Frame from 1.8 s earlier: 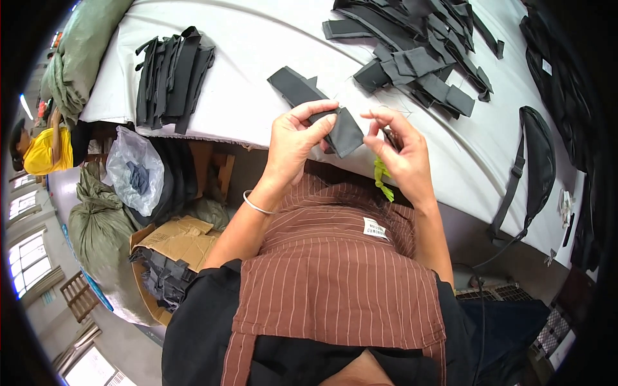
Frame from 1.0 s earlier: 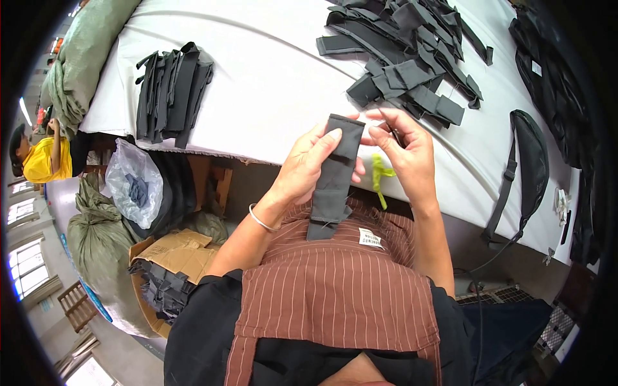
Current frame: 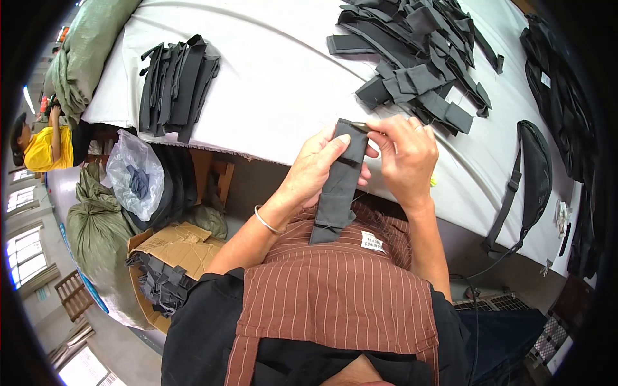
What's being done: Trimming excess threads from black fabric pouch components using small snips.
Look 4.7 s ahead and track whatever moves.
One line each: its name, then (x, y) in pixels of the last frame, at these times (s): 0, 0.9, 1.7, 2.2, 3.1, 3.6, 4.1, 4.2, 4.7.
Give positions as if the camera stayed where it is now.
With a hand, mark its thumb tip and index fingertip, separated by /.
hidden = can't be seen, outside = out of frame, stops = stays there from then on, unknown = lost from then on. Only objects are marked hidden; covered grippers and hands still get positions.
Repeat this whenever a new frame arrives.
black fabric pouch piece: (340, 180) (337, 180) (341, 181) (340, 181) (329, 184) (330, 190) stops
small thread snips with yellow-green ribbon: (369, 127) (382, 135) (373, 130) (369, 156) (364, 168) (350, 168) (343, 160) stops
left hand: (346, 135)/(363, 134) (339, 135)/(358, 137) (333, 130)/(359, 136) (335, 130)/(347, 108) (320, 116)/(333, 126) (329, 124)/(325, 137) (336, 124)/(332, 136) (337, 125)/(333, 135) (342, 128)/(338, 136)
right hand: (373, 132)/(376, 124) (379, 140)/(385, 133) (361, 135)/(364, 117) (355, 155)/(362, 141) (356, 172)/(358, 157) (343, 171)/(348, 161) (336, 166)/(340, 153) stops

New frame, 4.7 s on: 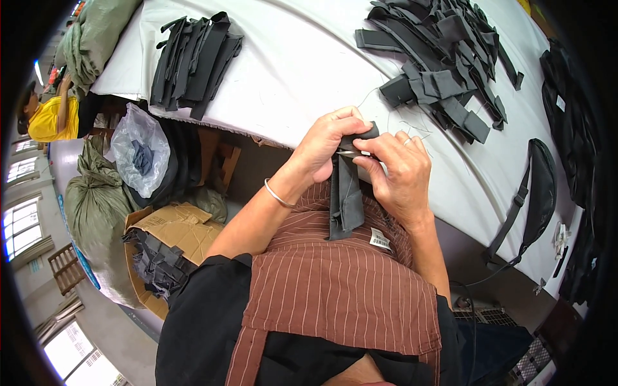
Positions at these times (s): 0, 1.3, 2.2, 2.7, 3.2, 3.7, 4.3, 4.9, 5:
black fabric pouch piece: (347, 183) (372, 181) (344, 133) (335, 132) (336, 126) (337, 116) (342, 120) stops
small thread snips with yellow-green ribbon: (363, 154) (454, 160) (390, 157) (378, 173) (394, 156) (416, 163) (400, 164) (373, 143) (372, 142)
left hand: (364, 122)/(359, 129) (358, 206)/(378, 150) (323, 157)/(344, 133) (329, 109)/(334, 107) (330, 110)/(325, 105) (342, 127)/(334, 108) (352, 140)/(340, 115) (351, 149)/(343, 119) (352, 151)/(344, 120)
right hand: (357, 158)/(363, 149) (422, 171)/(414, 151) (360, 162)/(366, 159) (365, 171)/(375, 171) (387, 157)/(386, 149) (402, 160)/(407, 145) (389, 159)/(393, 152) (374, 149)/(374, 141) (374, 148)/(374, 142)

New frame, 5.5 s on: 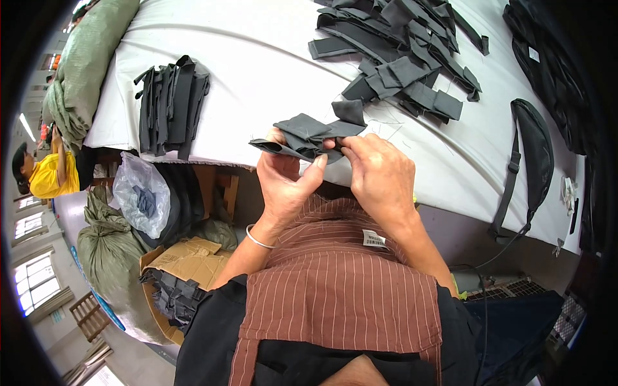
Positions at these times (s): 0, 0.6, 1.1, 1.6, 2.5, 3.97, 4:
black fabric pouch piece: (308, 136) (309, 136) (311, 141) (330, 164) (334, 183) (337, 169) (337, 169)
small thread snips with yellow-green ribbon: (346, 147) (344, 148) (377, 144) (379, 132) (358, 186) (356, 161) (356, 161)
left hand: (324, 160)/(310, 133) (324, 160)/(310, 133) (311, 134)/(304, 105) (326, 145)/(324, 116) (327, 160)/(339, 147) (337, 170)/(340, 130) (338, 170)/(340, 130)
right hand: (349, 152)/(348, 147) (346, 151)/(347, 150) (369, 144)/(364, 130) (364, 131)/(361, 119) (355, 177)/(349, 171) (350, 160)/(354, 154) (350, 160)/(354, 154)

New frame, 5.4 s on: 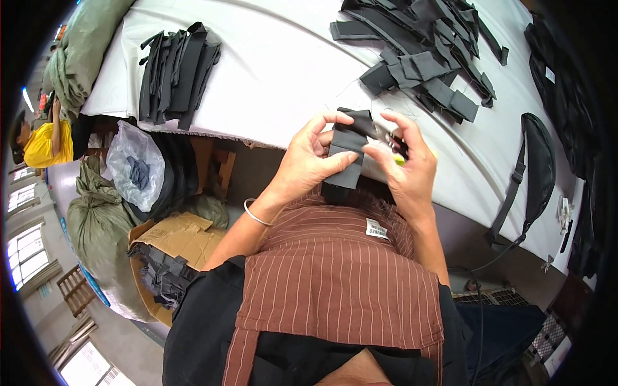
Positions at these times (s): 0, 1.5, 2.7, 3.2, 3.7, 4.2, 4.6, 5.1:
black fabric pouch piece: (348, 152) (356, 163) (354, 162) (347, 129) (347, 131) (351, 130) (353, 126) (346, 124)
small thread snips with yellow-green ribbon: (392, 141) (385, 143) (440, 150) (391, 161) (393, 163) (369, 163) (380, 157) (370, 174)
left hand: (355, 159)/(350, 116) (353, 144)/(355, 153) (340, 160)/(347, 146) (341, 153)/(336, 144) (341, 152)/(336, 144) (348, 156)/(340, 147) (344, 155)/(341, 135) (337, 144)/(341, 130)
right hand: (371, 140)/(381, 134) (389, 151)/(392, 139) (419, 153)/(422, 138) (376, 163)/(378, 152) (375, 166)/(380, 158) (362, 164)/(367, 154) (361, 160)/(364, 152) (366, 172)/(356, 157)

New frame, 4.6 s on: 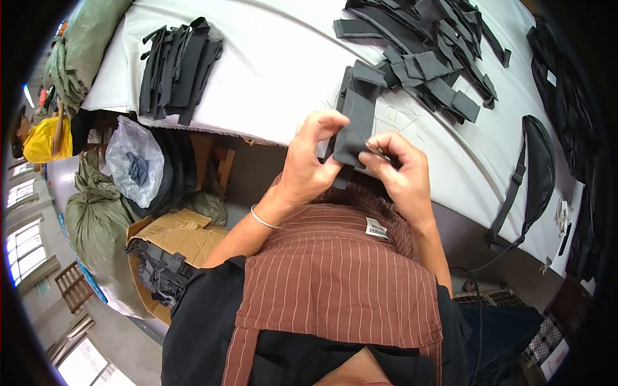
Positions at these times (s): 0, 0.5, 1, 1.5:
small thread snips with yellow-green ribbon: (382, 155) (372, 173) (393, 146) (376, 144)
left hand: (345, 153)/(343, 133) (340, 141)/(344, 128) (352, 150)/(352, 127) (354, 152)/(357, 141)
right hand: (363, 158)/(366, 150) (368, 170)/(358, 155) (379, 145)/(382, 133) (366, 145)/(371, 138)

